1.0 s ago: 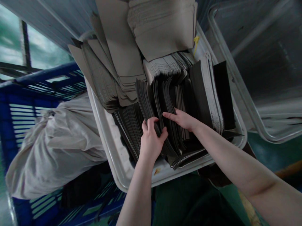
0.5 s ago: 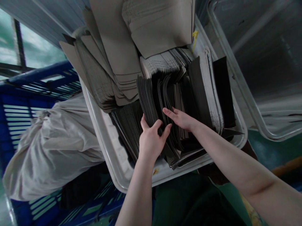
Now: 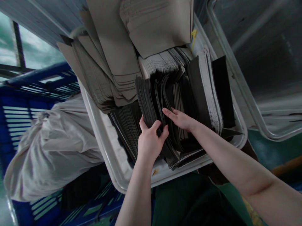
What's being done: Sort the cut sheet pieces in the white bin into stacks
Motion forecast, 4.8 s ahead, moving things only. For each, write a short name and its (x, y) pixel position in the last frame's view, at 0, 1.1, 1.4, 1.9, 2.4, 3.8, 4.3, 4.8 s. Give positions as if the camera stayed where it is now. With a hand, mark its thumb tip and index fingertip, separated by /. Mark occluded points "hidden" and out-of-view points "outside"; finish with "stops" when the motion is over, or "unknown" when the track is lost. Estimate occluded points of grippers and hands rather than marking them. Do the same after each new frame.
stack of dark cut sheets: (151, 116) (150, 112) (150, 110) (147, 110) (147, 110) (164, 122) outside hidden
left hand: (167, 128)/(162, 127) (168, 126)/(162, 123) (164, 124)/(161, 121) (158, 125)/(159, 122) (157, 127)/(159, 124) (160, 129)/(157, 117) outside unknown
right hand: (165, 109)/(160, 109) (167, 108)/(160, 109) (163, 110)/(157, 106) (153, 50)/(154, 38) (155, 51)/(155, 51) (156, 115)/(166, 94) outside/(175, 209) unknown

